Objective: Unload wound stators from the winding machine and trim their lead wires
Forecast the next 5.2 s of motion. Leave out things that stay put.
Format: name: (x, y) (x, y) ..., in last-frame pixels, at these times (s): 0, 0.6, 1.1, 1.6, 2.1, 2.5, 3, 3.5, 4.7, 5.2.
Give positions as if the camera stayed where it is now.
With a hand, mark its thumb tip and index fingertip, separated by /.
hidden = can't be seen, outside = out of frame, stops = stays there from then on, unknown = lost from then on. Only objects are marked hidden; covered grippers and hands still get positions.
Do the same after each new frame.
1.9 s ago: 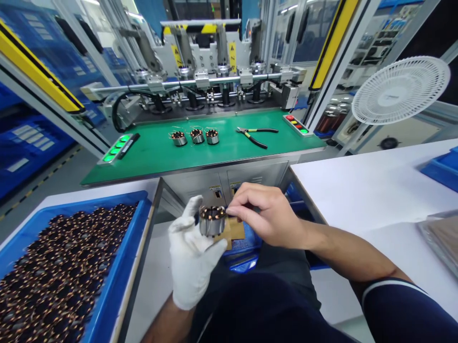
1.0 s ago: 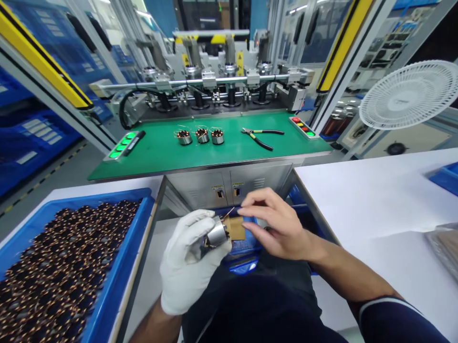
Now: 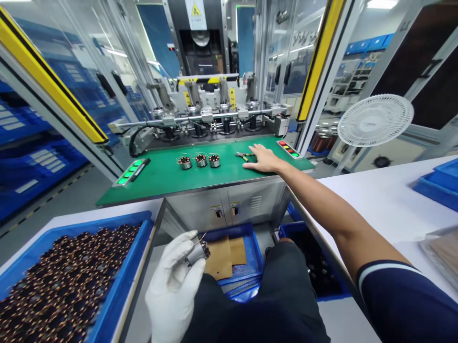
copper-wound stator: (198, 252) (192, 247) (200, 250) (200, 248) (207, 253) (206, 253) (184, 280) outside hidden hidden
black and green wire cutters: (248, 157) (247, 256) (236, 267) (243, 267) (238, 269) (236, 267) (236, 224) (248, 159) stops
left hand: (199, 256)/(191, 246) (198, 250)/(187, 238) (206, 255)/(196, 242) (207, 255)/(192, 237) (213, 264)/(197, 240) (210, 260)/(201, 237) (187, 284)/(184, 267) outside/(85, 324) (184, 166)/(177, 160) (190, 172)/(184, 172)
right hand: (244, 163)/(248, 149) (256, 264)/(237, 242) (248, 288)/(223, 253) (258, 295)/(229, 255) (257, 297)/(226, 254) (252, 291)/(221, 257) (248, 228)/(226, 210) (250, 165)/(252, 158) (239, 162)/(242, 160) (244, 155)/(245, 149)

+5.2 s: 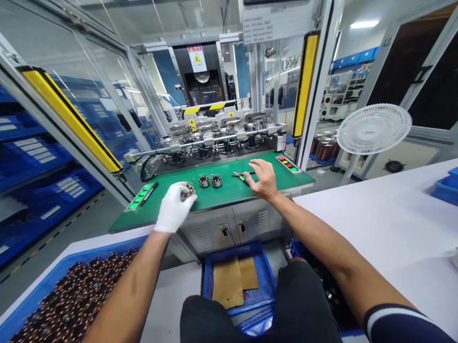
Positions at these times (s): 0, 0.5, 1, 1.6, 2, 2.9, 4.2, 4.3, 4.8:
copper-wound stator: (187, 192) (219, 259) (216, 264) (219, 262) (221, 269) (234, 280) (227, 282) (227, 284) (231, 291)
left hand: (195, 194)/(190, 195) (219, 266)/(222, 255) (224, 267)/(220, 260) (229, 268)/(220, 257) (232, 270)/(214, 249) (240, 282)/(225, 249) (234, 277)/(236, 265) (234, 278)/(236, 267) (241, 294)/(243, 275)
right hand: (244, 175)/(245, 169) (225, 273)/(231, 272) (233, 299)/(230, 298) (232, 294)/(234, 285) (238, 268)/(243, 275) (234, 262)/(237, 263) (246, 264)/(241, 260) (246, 266)/(244, 269) (243, 304)/(232, 273)

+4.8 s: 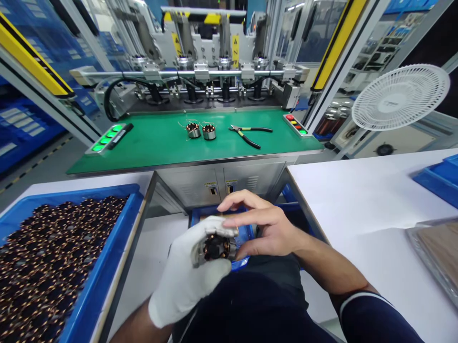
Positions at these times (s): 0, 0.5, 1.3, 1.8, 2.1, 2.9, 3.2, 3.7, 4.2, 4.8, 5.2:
copper-wound stator: (218, 248) (214, 244) (221, 241) (222, 240) (224, 258) (219, 227) (225, 239) (218, 231) (221, 236) (200, 232) (186, 229)
black and green wire cutters: (245, 132) (245, 132) (245, 132) (245, 132) (245, 132) (245, 132) (245, 132) (245, 132) (245, 132) (241, 132) (251, 155)
left hand: (230, 252)/(234, 235) (232, 242)/(228, 229) (194, 230)/(221, 259) (210, 248)/(195, 231) (206, 239)/(233, 256) (225, 240)/(228, 218) (186, 227)/(199, 206) (229, 246)/(212, 208) (232, 242)/(224, 218) (209, 240)/(196, 223) (194, 229)/(182, 218)
right hand: (233, 264)/(223, 233) (238, 252)/(231, 248) (242, 243)/(239, 248) (240, 226)/(237, 236) (237, 249)/(235, 250) (233, 227)/(233, 230) (231, 220)/(233, 226) (232, 212)/(234, 217) (228, 223)/(231, 227) (233, 144)/(238, 125) (258, 170)/(248, 149)

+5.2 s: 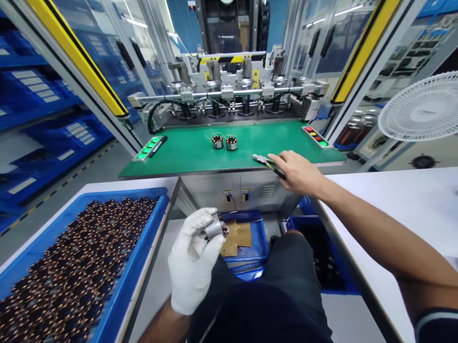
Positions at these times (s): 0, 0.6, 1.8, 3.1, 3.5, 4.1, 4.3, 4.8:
copper-wound stator: (215, 230) (220, 229) (224, 230) (142, 304) (115, 272) hidden hidden hidden
black and green wire cutters: (271, 165) (258, 259) (265, 257) hidden hidden (266, 141) stops
left hand: (221, 230)/(213, 219) (225, 233)/(218, 220) (231, 237)/(218, 215) (147, 306)/(142, 282) (112, 280)/(123, 259) (130, 227)/(133, 220) (170, 164)/(173, 161) (221, 143)/(213, 142)
right hand: (277, 180)/(268, 159) (267, 281)/(245, 240) (279, 291)/(251, 243) unknown

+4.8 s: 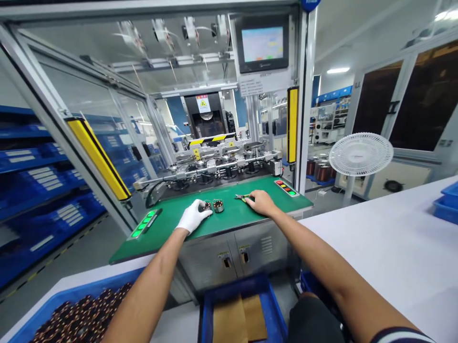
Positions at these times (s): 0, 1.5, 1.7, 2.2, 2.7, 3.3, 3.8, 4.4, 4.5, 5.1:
copper-wound stator: (205, 207) (215, 286) (219, 297) (226, 311) (234, 314) (222, 312) (228, 319) (228, 319) (229, 318) (225, 324)
left hand: (210, 208)/(204, 208) (224, 295)/(213, 287) (226, 304)/(218, 295) (234, 316)/(213, 282) (239, 316)/(220, 275) (233, 312)/(222, 286) (237, 313)/(231, 296) (236, 311)/(233, 296) (237, 311)/(235, 296) (233, 318)/(234, 304)
right hand: (243, 199)/(248, 200) (230, 338)/(238, 327) (233, 317)/(238, 293) (233, 297)/(240, 296) (234, 288)/(237, 291) (237, 333)/(238, 310) (240, 300)/(243, 305) (242, 297)/(244, 307) (241, 296)/(243, 306) (243, 303)/(240, 304)

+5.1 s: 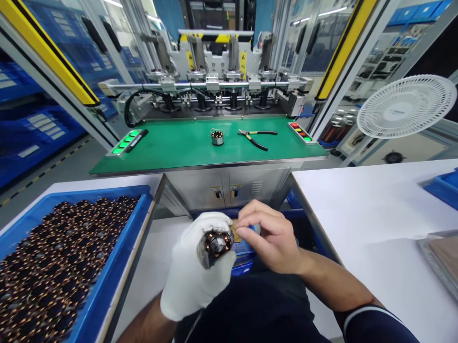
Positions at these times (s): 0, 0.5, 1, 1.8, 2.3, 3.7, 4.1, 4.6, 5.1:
copper-wound stator: (218, 243) (226, 248) (223, 244) (229, 247) (229, 255) (225, 232) (233, 235) (227, 238) (200, 232)
left hand: (227, 239)/(230, 229) (235, 250)/(241, 240) (237, 239)/(236, 226) (213, 233)/(238, 250) (214, 231)/(237, 248) (228, 241)/(231, 225) (237, 253)/(230, 236) (224, 252)/(225, 233) (205, 237)/(198, 223)
right hand: (241, 231)/(238, 231) (239, 266)/(229, 241) (244, 254)/(238, 259) (246, 243)/(244, 247) (245, 244)/(243, 248) (239, 235)/(236, 237) (239, 221)/(239, 231) (237, 232)/(238, 238) (247, 149)/(250, 135)

